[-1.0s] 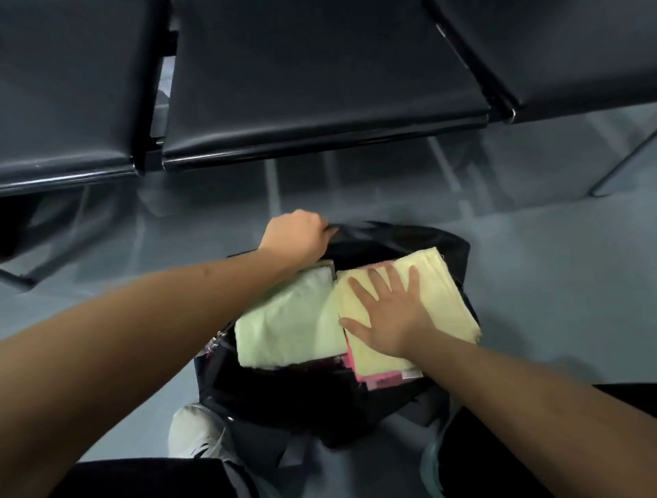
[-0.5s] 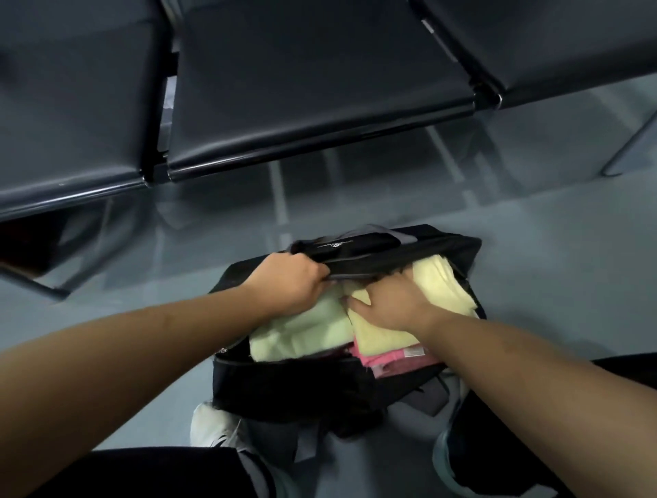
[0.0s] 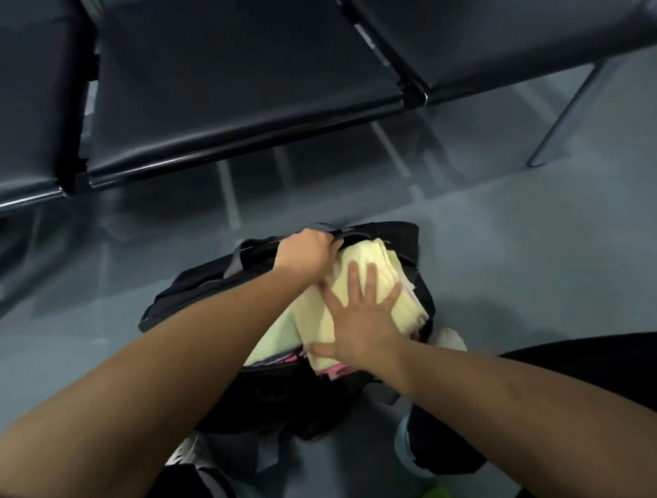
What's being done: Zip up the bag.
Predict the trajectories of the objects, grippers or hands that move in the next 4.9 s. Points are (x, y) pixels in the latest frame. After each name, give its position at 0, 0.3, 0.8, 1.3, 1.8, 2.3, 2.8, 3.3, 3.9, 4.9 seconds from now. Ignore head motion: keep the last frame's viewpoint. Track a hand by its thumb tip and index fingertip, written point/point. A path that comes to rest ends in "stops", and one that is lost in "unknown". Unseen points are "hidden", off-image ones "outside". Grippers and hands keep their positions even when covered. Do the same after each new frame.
black duffel bag: (298, 329) (304, 319) (295, 320) (293, 326) (302, 320) (303, 324) (294, 330) (297, 330) (297, 327) (311, 313)
left hand: (339, 238)/(326, 247) (337, 195)/(324, 208) (285, 307)/(301, 296) (284, 319)/(283, 319) (247, 375)/(245, 368) (245, 396)/(244, 388) (249, 310)/(251, 309) (308, 317)/(322, 309) (289, 314)/(304, 310) (358, 279)/(347, 279)
right hand: (307, 341)/(324, 275) (350, 342)/(337, 270) (357, 366)/(328, 311) (347, 331)/(302, 302) (352, 315)/(302, 298) (343, 326)/(300, 297) (330, 330)/(322, 333) (339, 323)/(354, 327) (419, 322)/(426, 310) (410, 275)/(422, 267)

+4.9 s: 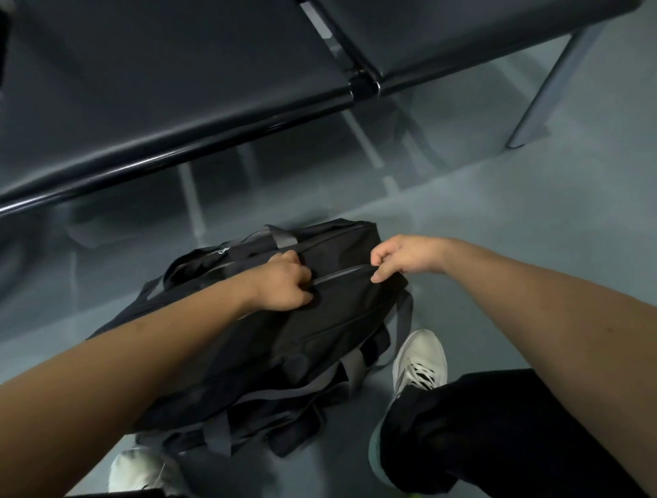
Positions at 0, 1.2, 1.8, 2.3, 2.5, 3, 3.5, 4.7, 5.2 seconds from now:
black duffel bag: (267, 334) (279, 305) (277, 300) (281, 300) (277, 303) (275, 305) (279, 306) (249, 335) (226, 348)
left hand: (317, 292)/(304, 294) (389, 259)/(372, 263) (377, 254)/(369, 261) (397, 252)/(386, 239) (399, 247)/(394, 245) (377, 248)/(382, 246) (371, 238)/(384, 233) (180, 262)/(163, 245) (76, 283)/(41, 269)
right hand: (374, 284)/(385, 275) (400, 255)/(395, 253) (391, 266)/(395, 263) (405, 250)/(409, 245) (402, 252)/(404, 249) (389, 255)/(387, 247) (397, 259)/(404, 253) (310, 237)/(317, 233) (183, 274)/(182, 260)

